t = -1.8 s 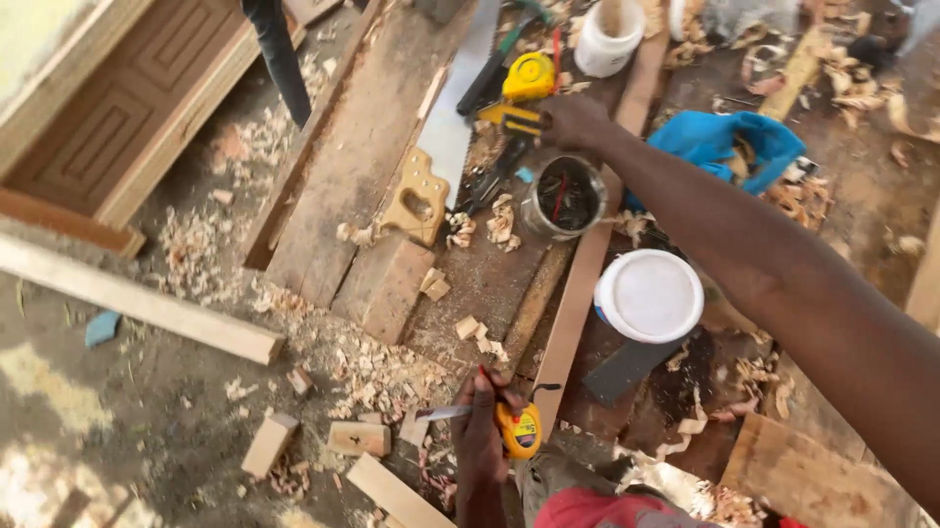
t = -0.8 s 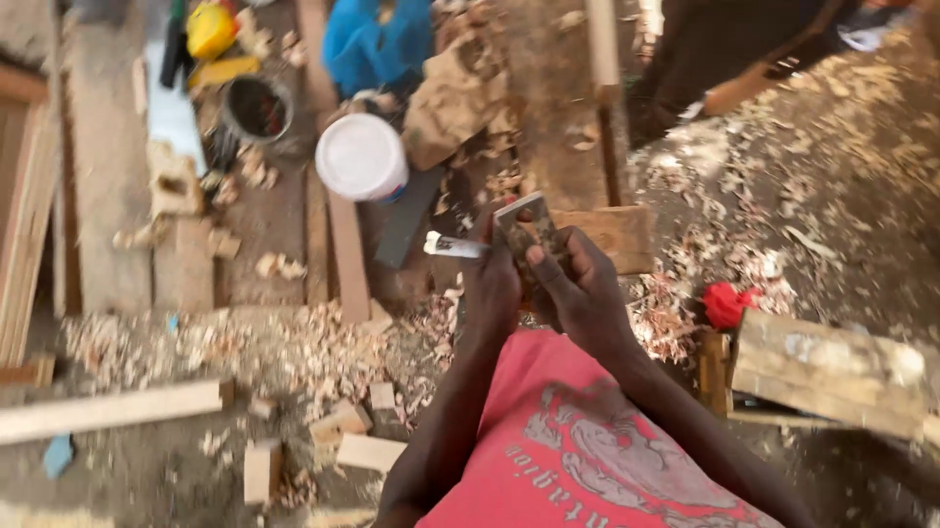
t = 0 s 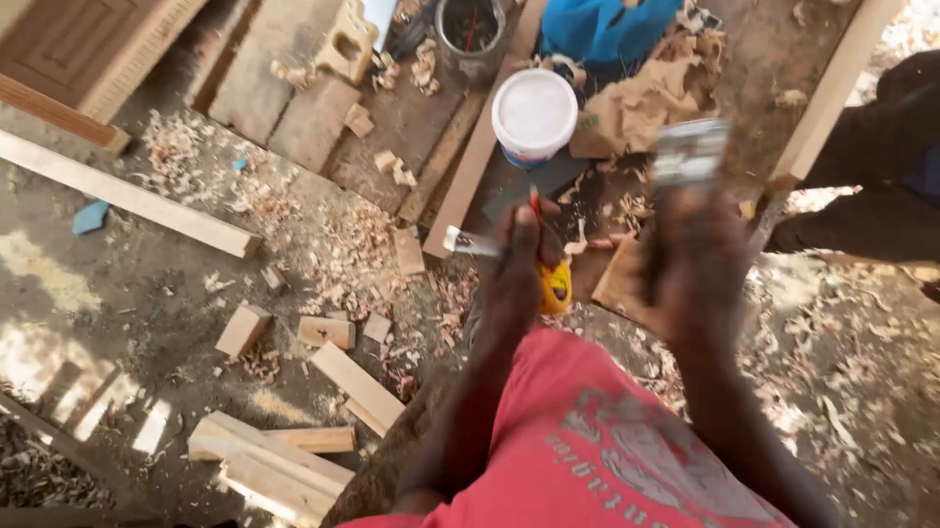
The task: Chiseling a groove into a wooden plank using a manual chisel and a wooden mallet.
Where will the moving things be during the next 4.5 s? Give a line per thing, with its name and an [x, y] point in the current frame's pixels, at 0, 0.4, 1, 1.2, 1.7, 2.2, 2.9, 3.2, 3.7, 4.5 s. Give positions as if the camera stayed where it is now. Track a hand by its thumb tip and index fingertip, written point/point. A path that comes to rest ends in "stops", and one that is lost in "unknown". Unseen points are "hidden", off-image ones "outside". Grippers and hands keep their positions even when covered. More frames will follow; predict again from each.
yellow tape measure: [554, 286] [569, 298] [598, 319] [586, 316] [623, 335] [630, 323] [688, 353] [699, 357] [716, 360] [769, 406]
red pencil: [535, 204] [560, 199] [594, 244] [582, 226] [633, 272] [644, 230] [715, 277] [712, 296] [755, 313] [831, 345]
slotted metal plane blade: [684, 183] [583, 257] [661, 255] [614, 282] [698, 228] [655, 292] [707, 334] [753, 349] [731, 362] [791, 398]
left hand: [525, 212]/[557, 217] [539, 213]/[568, 208] [581, 234]/[612, 274] [574, 231]/[600, 260] [625, 263]/[642, 305] [630, 238]/[641, 267] [700, 268]/[721, 293] [708, 280]/[729, 299] [735, 297]/[741, 315] [809, 343]/[823, 344]
right hand: [688, 193]/[676, 199] [585, 243]/[575, 284] [671, 242]/[643, 300] [616, 266]/[601, 324] [695, 218]/[654, 244] [664, 277]/[638, 330] [724, 323]/[687, 361] [771, 336]/[713, 383] [753, 351]/[710, 388] [816, 392]/[752, 411]

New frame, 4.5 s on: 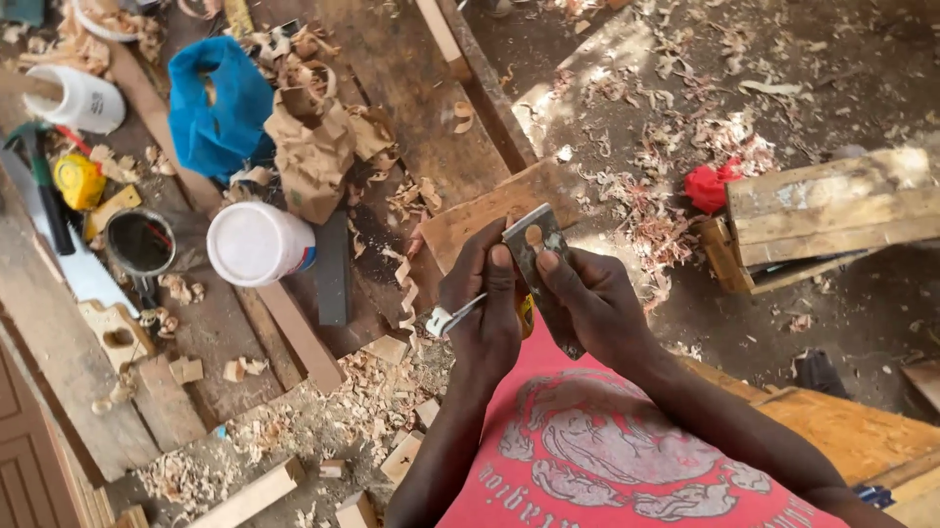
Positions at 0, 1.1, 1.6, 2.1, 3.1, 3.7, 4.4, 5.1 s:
yellow tape measure: [524, 312] [584, 325] [586, 320] [618, 329] [632, 327] [619, 335] [616, 331] [610, 340]
red pencil: [510, 223] [596, 260] [595, 226] [633, 261] [644, 250] [630, 258] [637, 262] [627, 259]
slotted metal plane blade: [546, 274] [649, 258] [610, 286] [702, 263] [706, 256] [724, 269] [657, 294] [734, 277]
left hand: [490, 246]/[511, 223] [570, 253]/[592, 243] [573, 241]/[588, 227] [618, 263]/[646, 266] [630, 252]/[657, 243] [624, 262]/[648, 251] [631, 267]/[639, 249] [621, 271]/[632, 253]
right hand: [552, 253]/[541, 310] [638, 256]/[660, 229] [623, 266]/[609, 317] [722, 239]/[686, 289] [744, 243]/[702, 290] [750, 250]/[701, 301] [679, 277]/[644, 334] [764, 263]/[706, 308]

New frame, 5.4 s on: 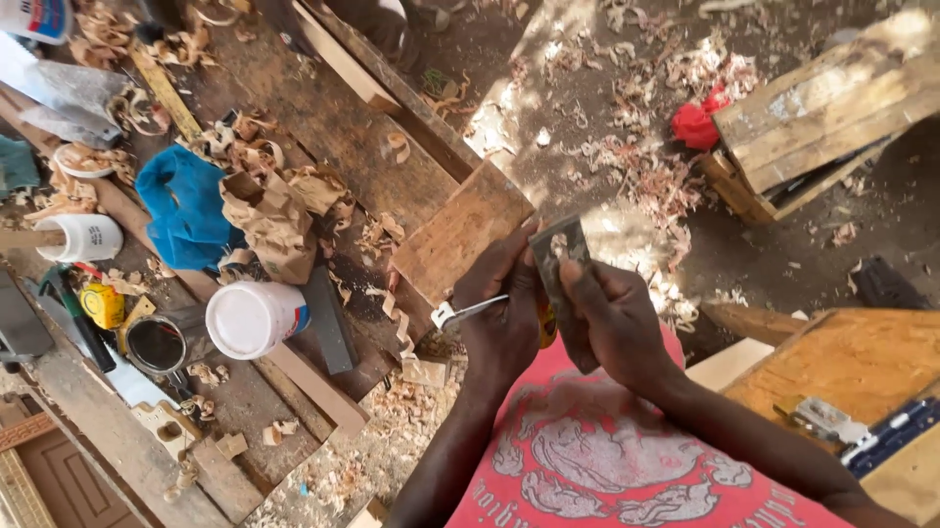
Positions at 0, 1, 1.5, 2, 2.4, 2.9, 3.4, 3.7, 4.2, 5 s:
yellow tape measure: [546, 323] [571, 277] [665, 279] [685, 239] [683, 229] [701, 228] [713, 222] [720, 231] [714, 253] [723, 281]
red pencil: [539, 233] [540, 169] [601, 144] [682, 111] [700, 122] [722, 136] [728, 136] [731, 136] [740, 158] [755, 192]
slotted metal plane blade: [566, 286] [598, 234] [681, 218] [704, 189] [714, 188] [791, 162] [755, 181] [777, 193] [754, 220] [802, 203]
left hand: [527, 245]/[536, 219] [536, 192]/[546, 162] [626, 179]/[652, 190] [666, 128]/[694, 132] [655, 127]/[688, 126] [710, 134]/[734, 155] [706, 121]/[733, 125] [712, 124]/[737, 141] [718, 144]/[740, 169] [735, 182]/[758, 204]
right hand: [568, 260]/[568, 320] [595, 208]/[592, 243] [676, 191]/[690, 236] [722, 149]/[699, 214] [733, 145]/[697, 207] [856, 106]/[806, 166] [767, 149]/[732, 203] [796, 150]/[762, 225] [777, 179]/[742, 242] [821, 172]/[781, 239]

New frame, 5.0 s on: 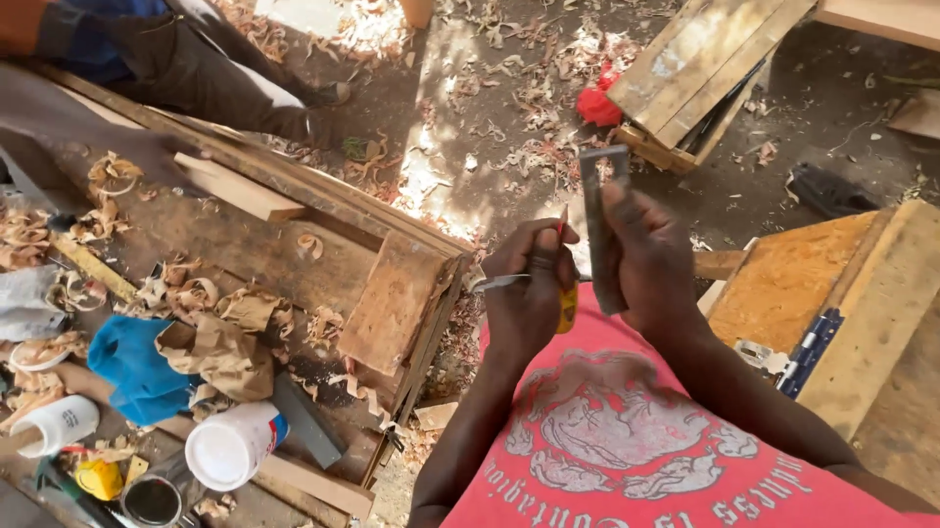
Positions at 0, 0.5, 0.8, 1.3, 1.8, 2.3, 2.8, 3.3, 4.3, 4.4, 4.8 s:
yellow tape measure: [566, 308] [559, 288] [554, 275] [551, 264] [555, 278] [562, 273] [560, 274] [558, 267] [559, 265] stops
red pencil: [562, 227] [556, 206] [551, 191] [546, 176] [550, 191] [559, 198] hidden hidden hidden hidden [564, 188]
slotted metal plane blade: [602, 223] [572, 259] [609, 210] [601, 225] [643, 191] [623, 210] [581, 244] [584, 241] [582, 250] [582, 249] [591, 245]
left hand: [543, 225]/[570, 235] [540, 204]/[554, 188] [536, 197]/[556, 188] [535, 193]/[542, 176] [545, 202]/[561, 189] [557, 205]/[563, 187] [558, 200]/[550, 180] [556, 201]/[541, 175] [558, 201]/[543, 180] [558, 202]/[542, 179] [567, 202]/[549, 182]
right hand: [605, 195]/[599, 256] [579, 223]/[575, 282] [621, 179]/[605, 244] [615, 189]/[597, 260] [668, 146]/[641, 202] [639, 172]/[621, 222] [593, 211]/[587, 263] [592, 210]/[581, 260] [592, 216]/[579, 270] [596, 215]/[580, 267] [608, 214]/[591, 254]

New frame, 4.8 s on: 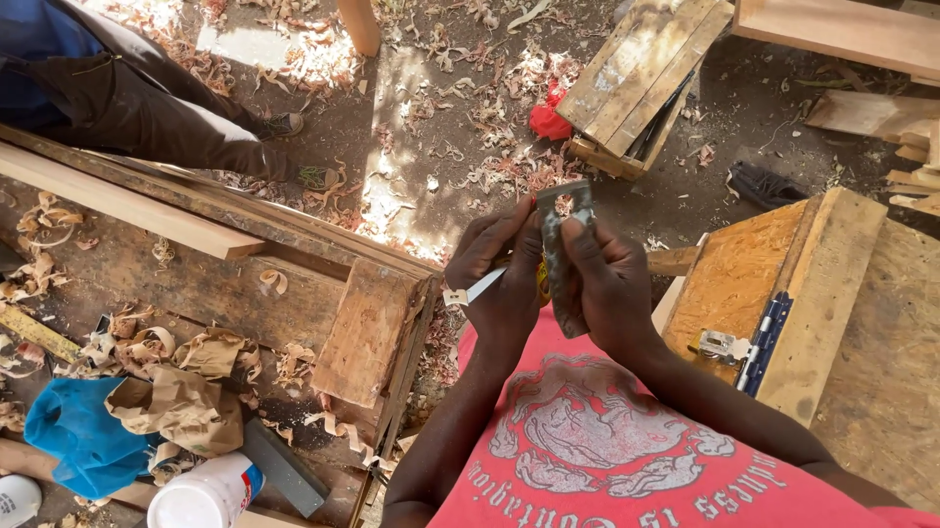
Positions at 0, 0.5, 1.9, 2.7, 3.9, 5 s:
yellow tape measure: [542, 276] [544, 280] [527, 265] [480, 277] outside outside
slotted metal plane blade: [564, 255] [596, 224] [564, 243] [551, 206] outside outside
left hand: [538, 216]/[518, 198] [539, 219]/[522, 203] [535, 212]/[515, 207] [463, 217]/[466, 200] outside outside
right hand: [578, 224]/[565, 264] [617, 192]/[594, 234] [567, 210]/[563, 257] [559, 187]/[551, 182] outside outside

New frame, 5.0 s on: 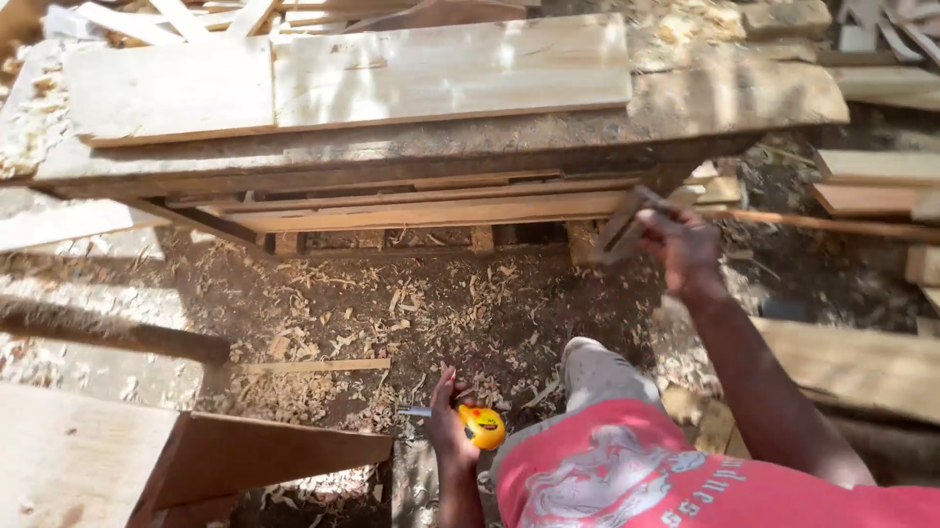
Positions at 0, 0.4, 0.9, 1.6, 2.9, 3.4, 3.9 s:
yellow tape measure: [482, 427] [504, 307] [594, 202] [582, 116] hidden hidden hidden
slotted metal plane blade: [629, 224] [695, 62] [673, 57] [601, 83] hidden hidden [555, 86]
left hand: [452, 383]/[453, 369] [464, 287]/[476, 290] [571, 188]/[559, 182] [540, 118]/[534, 121] [561, 340]/[569, 340] [578, 319]/[562, 331] unknown
right hand: [644, 215]/[651, 204] [728, 38]/[737, 46] [663, 28]/[662, 29] [594, 108]/[559, 98] unknown

